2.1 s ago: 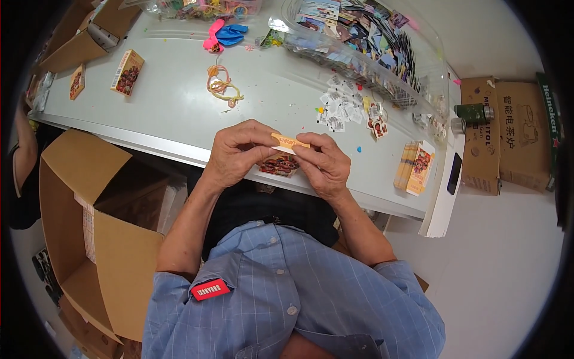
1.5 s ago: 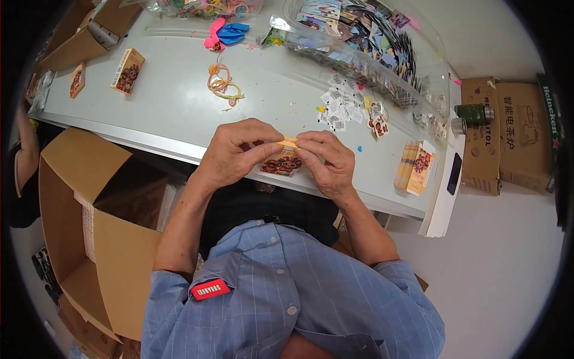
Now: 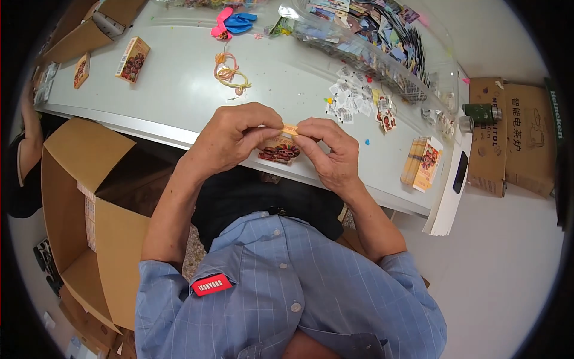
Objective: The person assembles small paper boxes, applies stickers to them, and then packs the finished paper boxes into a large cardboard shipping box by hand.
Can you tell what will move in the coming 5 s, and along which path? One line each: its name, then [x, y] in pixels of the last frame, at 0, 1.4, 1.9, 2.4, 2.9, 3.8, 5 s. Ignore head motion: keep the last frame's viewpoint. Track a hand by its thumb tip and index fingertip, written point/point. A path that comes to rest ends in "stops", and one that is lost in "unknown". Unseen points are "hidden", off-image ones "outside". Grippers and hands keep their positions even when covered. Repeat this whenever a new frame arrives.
small orange printed paper box: [281, 144] [282, 148] [287, 141] [130, 60] [133, 54] hidden [129, 56]
small orange printed paper box: hidden hidden hidden hidden hidden [434, 163] [282, 156]
left hand: [273, 132]/[276, 125] [272, 145]/[279, 131] [278, 157]/[274, 117] [139, 69]/[126, 65] [149, 66]/[121, 43] [187, 38]/[169, 4] [289, 159]/[287, 143]
right hand: [299, 141]/[299, 132] [300, 151]/[300, 139] [308, 141]/[306, 130] [284, 148]/[279, 139] [303, 161]/[300, 156] [426, 167]/[452, 169] [304, 156]/[301, 143]

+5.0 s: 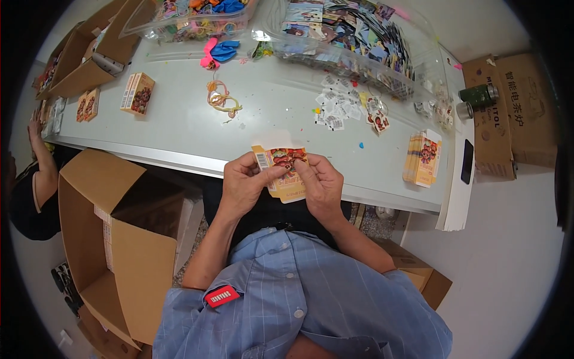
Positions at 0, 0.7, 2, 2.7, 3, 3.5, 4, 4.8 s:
small orange printed paper box: [283, 171] [290, 148] [298, 172] [296, 173] [295, 171] [297, 171] [296, 170] [273, 139]
left hand: [283, 171]/[281, 156] [279, 155]/[269, 120] [279, 182]/[281, 173] [283, 173]/[289, 162] [284, 169]/[290, 160] [281, 175]/[289, 164] [277, 176]/[275, 144] [274, 159]/[263, 134]
right hand: [297, 166]/[295, 155] [301, 150]/[312, 125] [305, 180]/[309, 168] [305, 178]/[302, 165] [306, 173]/[301, 164] [306, 177]/[303, 165] [308, 176]/[310, 167] [409, 58]/[411, 48]

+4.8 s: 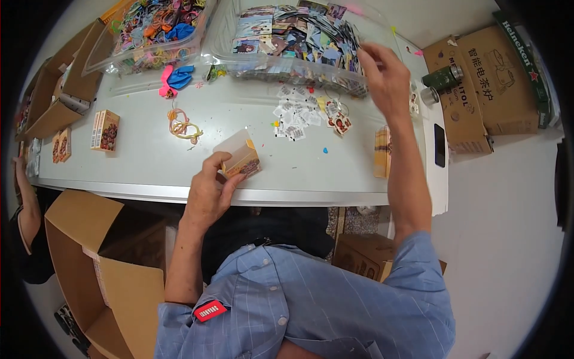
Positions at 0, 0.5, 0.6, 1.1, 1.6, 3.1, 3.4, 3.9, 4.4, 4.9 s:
small orange printed paper box: [239, 157] [243, 157] [237, 156] [236, 156] [236, 153] [253, 150] [248, 153] [252, 150] stops
blue picture card: hidden hidden hidden [339, 49] [336, 29] [249, 148] [248, 151] [251, 149] stops
red cartoon sticker with yellow backing: hidden hidden hidden hidden hidden hidden hidden [339, 123] [342, 124] [352, 116]
left hand: [241, 177]/[226, 156] [243, 177]/[226, 151] [236, 177]/[223, 149] [242, 176]/[221, 154] [236, 173]/[217, 149] [246, 168]/[229, 146] [243, 172]/[223, 147] [245, 170]/[240, 146] stops
right hand: [361, 55]/[364, 44] [339, 62]/[332, 50] [336, 58]/[330, 45] [341, 56]/[341, 53] [352, 31]/[345, 29] [259, 137]/[252, 126] [327, 107]/[324, 99] [340, 131]/[350, 118] [347, 125]/[349, 121] [357, 120]/[356, 117]

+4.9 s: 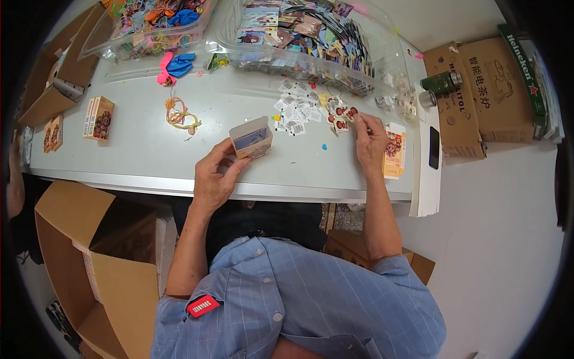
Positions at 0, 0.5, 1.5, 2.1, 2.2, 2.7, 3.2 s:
red cartoon sticker with yellow backing: [352, 114] [263, 140] hidden hidden hidden hidden hidden
right hand: [358, 118]/[356, 116] [281, 139]/[271, 133] [299, 135]/[305, 129] [320, 125]/[319, 125] [317, 126]/[319, 122] [304, 128]/[306, 123] [310, 126]/[310, 123]

